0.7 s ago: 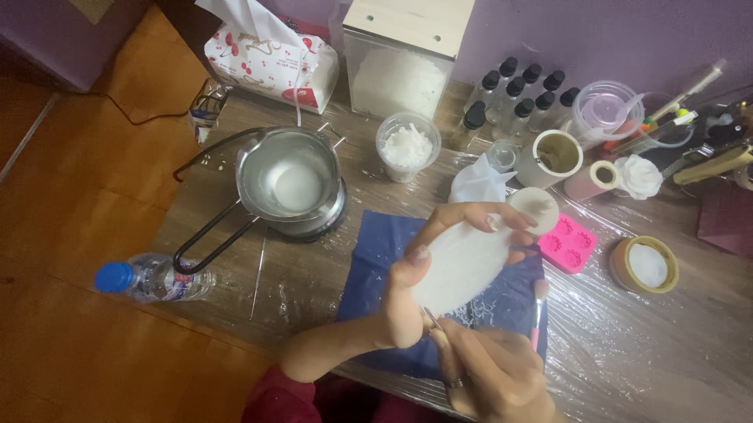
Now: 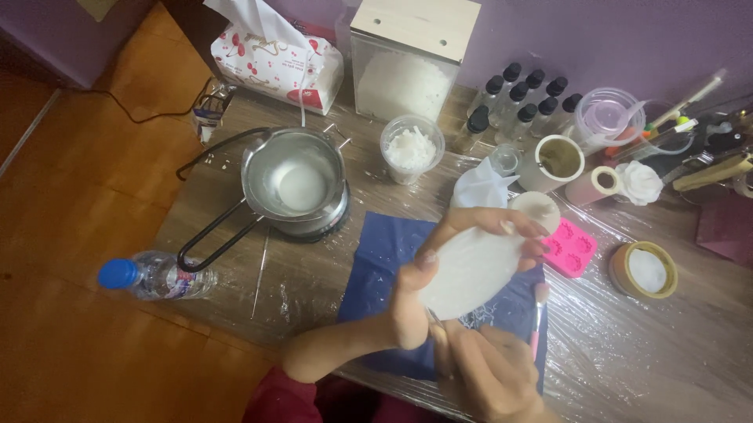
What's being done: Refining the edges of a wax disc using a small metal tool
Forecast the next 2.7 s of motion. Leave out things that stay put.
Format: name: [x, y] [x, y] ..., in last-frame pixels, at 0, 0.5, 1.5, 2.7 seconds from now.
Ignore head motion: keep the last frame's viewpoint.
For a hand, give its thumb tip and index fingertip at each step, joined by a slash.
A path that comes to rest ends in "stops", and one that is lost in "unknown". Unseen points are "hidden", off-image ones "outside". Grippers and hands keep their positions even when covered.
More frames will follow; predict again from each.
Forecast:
white oval wax disc: [469, 271] [456, 264] [480, 272] [469, 269]
left hand: [432, 258]/[503, 237] [410, 232]/[508, 205] [457, 248]/[518, 239] [442, 253]/[501, 239]
right hand: [440, 329]/[445, 339] [439, 340]/[431, 325] [456, 347]/[436, 325] [442, 334]/[437, 328]

